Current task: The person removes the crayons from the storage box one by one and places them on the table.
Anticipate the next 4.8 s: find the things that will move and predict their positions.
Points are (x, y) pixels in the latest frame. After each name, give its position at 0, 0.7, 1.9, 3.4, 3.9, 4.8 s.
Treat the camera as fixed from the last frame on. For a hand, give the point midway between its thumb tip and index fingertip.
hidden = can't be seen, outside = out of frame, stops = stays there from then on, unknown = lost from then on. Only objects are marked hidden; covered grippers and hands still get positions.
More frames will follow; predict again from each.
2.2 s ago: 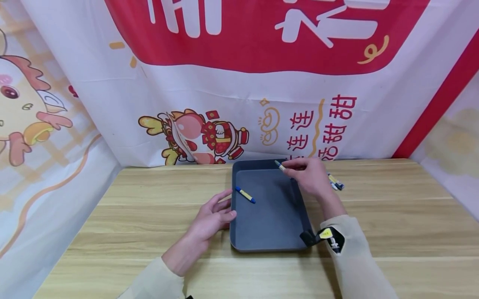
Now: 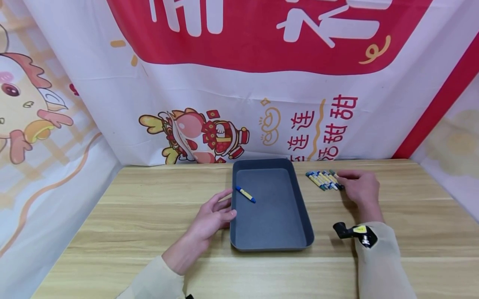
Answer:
right hand: (335, 174) (335, 175) (303, 164) (246, 172) (243, 180) (241, 188)

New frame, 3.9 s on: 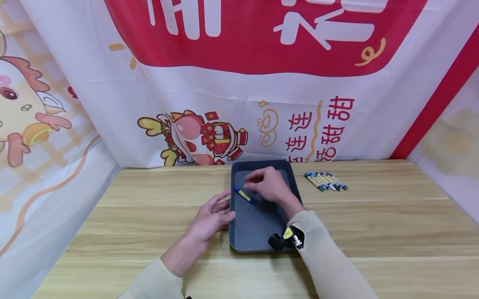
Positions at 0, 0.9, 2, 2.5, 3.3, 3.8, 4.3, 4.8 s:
blue crayon with yellow wrapper: (245, 196) (244, 196) (244, 195) (247, 185) (270, 175) (284, 170) (307, 166) (326, 168)
right hand: (241, 181) (240, 189) (240, 191) (244, 183) (267, 173) (281, 169) (304, 165) (324, 165)

